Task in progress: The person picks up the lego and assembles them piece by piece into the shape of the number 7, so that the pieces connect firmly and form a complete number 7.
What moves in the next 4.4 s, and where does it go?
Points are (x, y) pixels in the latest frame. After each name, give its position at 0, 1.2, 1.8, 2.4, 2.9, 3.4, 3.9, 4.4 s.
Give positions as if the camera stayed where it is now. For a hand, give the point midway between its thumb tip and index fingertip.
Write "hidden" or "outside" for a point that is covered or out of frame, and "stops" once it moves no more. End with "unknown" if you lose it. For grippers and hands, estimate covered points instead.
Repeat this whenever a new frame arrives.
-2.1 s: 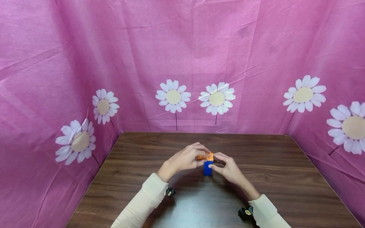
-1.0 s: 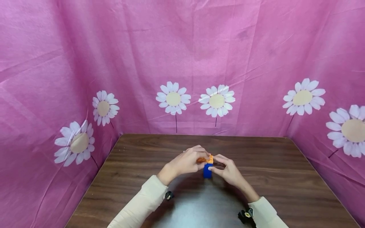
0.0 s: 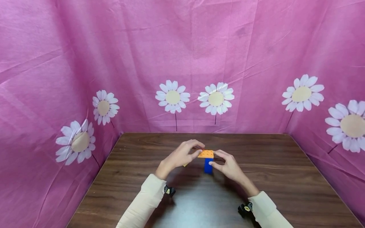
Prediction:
dark blue lego column: (208, 167) (213, 163) stops
blue 2x4 lego brick: hidden (178, 159) (178, 159) (176, 157) (174, 152) stops
left hand: (207, 151) (180, 163) (180, 163) (176, 158) (173, 151) (173, 148) (176, 150) (176, 151)
right hand: (213, 159) (220, 156) (227, 156) (202, 169) (189, 170) (184, 170) (187, 175) (189, 175)

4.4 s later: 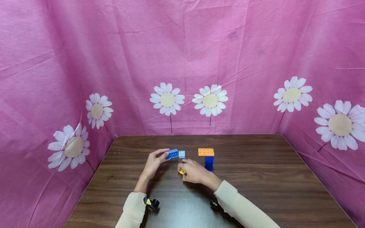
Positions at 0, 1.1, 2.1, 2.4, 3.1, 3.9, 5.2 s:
blue 2x4 lego brick: (172, 155) (170, 151) (174, 146) (175, 146) (175, 147) (177, 148) (179, 148)
small yellow lego plate: (182, 171) (174, 163) (172, 152) (172, 151) (172, 151) (174, 150) (177, 150)
left hand: (171, 153) (169, 151) (173, 150) (176, 150) (175, 149) (177, 149) (179, 147)
right hand: (184, 177) (177, 163) (177, 152) (178, 152) (179, 149) (180, 149) (183, 150)

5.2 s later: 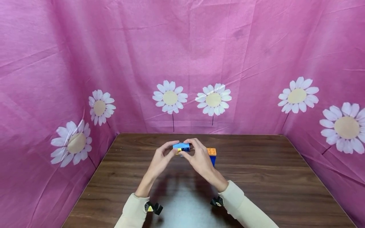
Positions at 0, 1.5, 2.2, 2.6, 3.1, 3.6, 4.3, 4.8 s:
blue 2x4 lego brick: (181, 147) (182, 147) (191, 147) (197, 146) (200, 148) stops
left hand: (181, 146) (191, 147) (201, 148) (207, 148) (210, 149) stops
right hand: (185, 149) (201, 149) (217, 150) (214, 156) stops

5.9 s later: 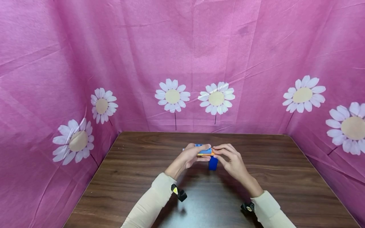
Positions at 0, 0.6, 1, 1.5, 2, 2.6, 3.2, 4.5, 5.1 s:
left hand: (215, 149) (215, 149) (214, 149) (214, 149) (214, 149) (208, 145) (196, 145) (191, 152) (192, 154)

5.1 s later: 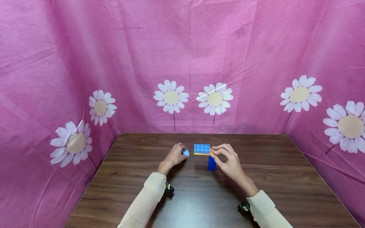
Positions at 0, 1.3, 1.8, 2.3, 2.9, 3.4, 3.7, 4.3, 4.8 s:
small pale blue lego brick: (186, 153) (183, 144) (187, 137) (197, 135) (205, 140) (212, 143) (214, 145) stops
left hand: (191, 155) (189, 146) (193, 138) (203, 137) (213, 142) (219, 145) (221, 147) (221, 148) (221, 150)

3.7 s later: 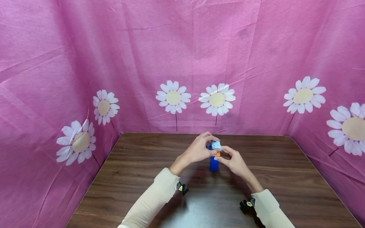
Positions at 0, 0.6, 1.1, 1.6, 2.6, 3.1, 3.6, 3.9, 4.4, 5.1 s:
left hand: (223, 148) (223, 149) (223, 151) (222, 151) (222, 152) (222, 152) (222, 152) (222, 152) (222, 152) (215, 151)

